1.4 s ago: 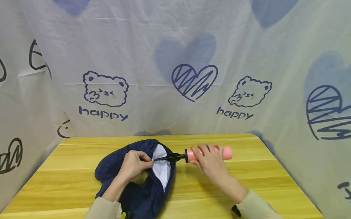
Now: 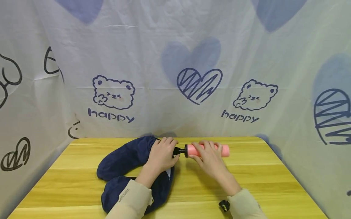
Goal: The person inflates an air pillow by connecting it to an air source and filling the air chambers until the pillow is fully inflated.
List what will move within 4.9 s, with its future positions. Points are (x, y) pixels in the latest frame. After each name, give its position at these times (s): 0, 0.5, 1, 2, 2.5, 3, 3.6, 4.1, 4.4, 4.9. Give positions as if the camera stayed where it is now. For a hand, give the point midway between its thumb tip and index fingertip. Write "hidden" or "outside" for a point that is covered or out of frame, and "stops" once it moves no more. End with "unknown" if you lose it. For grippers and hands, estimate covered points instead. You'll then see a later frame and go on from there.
navy U-shaped inflatable neck pillow: (133, 155) (133, 154) (132, 155) (127, 156) (121, 155) (128, 156) (131, 156) (126, 155) (119, 154) (127, 153)
pink and black hand air pump: (195, 150) (193, 150) (192, 151) (193, 149) (202, 142) (195, 147) (192, 149) (196, 145) (200, 142) (196, 146)
left hand: (177, 147) (177, 149) (175, 151) (172, 149) (166, 144) (174, 148) (176, 149) (171, 145) (165, 142) (172, 146)
right hand: (189, 147) (187, 147) (185, 148) (189, 146) (205, 140) (192, 145) (186, 147) (194, 143) (203, 140) (195, 143)

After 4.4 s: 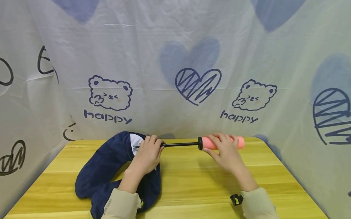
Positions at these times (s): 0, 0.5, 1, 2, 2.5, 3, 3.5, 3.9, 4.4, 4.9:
navy U-shaped inflatable neck pillow: (116, 156) (123, 155) (125, 157) (115, 157) (120, 157) (123, 156) (123, 156) (118, 157) (111, 159) (122, 157)
pink and black hand air pump: (199, 144) (195, 147) (188, 149) (193, 142) (190, 145) (185, 148) (187, 146) (190, 144) (195, 142) (189, 146)
left hand: (163, 143) (170, 147) (173, 149) (163, 143) (168, 145) (171, 148) (170, 147) (166, 144) (159, 143) (170, 147)
right hand: (202, 141) (194, 144) (181, 147) (194, 139) (188, 142) (179, 146) (181, 144) (189, 141) (199, 139) (186, 143)

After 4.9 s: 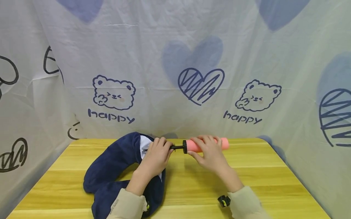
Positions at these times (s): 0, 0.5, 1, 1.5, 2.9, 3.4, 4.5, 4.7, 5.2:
navy U-shaped inflatable neck pillow: (124, 155) (127, 156) (123, 156) (113, 157) (126, 157) (119, 156) (125, 157) stops
left hand: (172, 146) (174, 148) (171, 146) (161, 142) (173, 147) (168, 144) (173, 149) stops
right hand: (188, 143) (183, 146) (186, 143) (199, 139) (184, 145) (192, 141) (186, 146) stops

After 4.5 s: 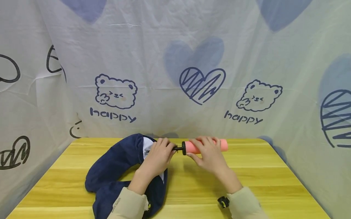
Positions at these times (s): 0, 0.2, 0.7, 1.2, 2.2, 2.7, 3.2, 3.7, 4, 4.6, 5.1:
navy U-shaped inflatable neck pillow: (126, 156) (128, 156) (127, 154) (122, 154) (125, 154) (127, 154) (125, 154) (116, 153) (113, 154) (126, 152) (126, 152)
pink and black hand air pump: (191, 147) (189, 149) (189, 147) (192, 144) (190, 147) (189, 148) (190, 146) (195, 142) (196, 140) (189, 147) (189, 147)
left hand: (174, 148) (175, 149) (174, 147) (169, 144) (172, 147) (175, 148) (173, 146) (164, 141) (160, 140) (173, 147) (174, 146)
right hand: (187, 145) (184, 147) (184, 145) (190, 142) (186, 144) (183, 146) (185, 144) (196, 139) (199, 138) (184, 145) (184, 145)

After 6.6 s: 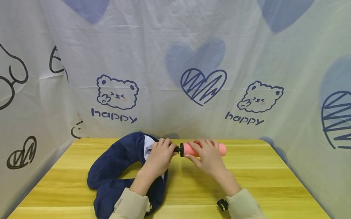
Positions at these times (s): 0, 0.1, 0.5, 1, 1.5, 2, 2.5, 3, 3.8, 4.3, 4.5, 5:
navy U-shaped inflatable neck pillow: (128, 153) (129, 154) (129, 153) (123, 153) (113, 155) (126, 154) (128, 155) (125, 154) (113, 155) (126, 155) stops
pink and black hand air pump: (190, 150) (189, 150) (189, 148) (192, 145) (197, 141) (190, 150) (190, 151) (191, 147) (196, 141) (191, 148) stops
left hand: (175, 149) (176, 149) (175, 148) (170, 144) (161, 141) (173, 148) (176, 150) (173, 146) (160, 141) (173, 148) stops
right hand: (186, 147) (185, 147) (185, 146) (191, 143) (200, 140) (187, 147) (185, 148) (188, 144) (200, 140) (188, 146) stops

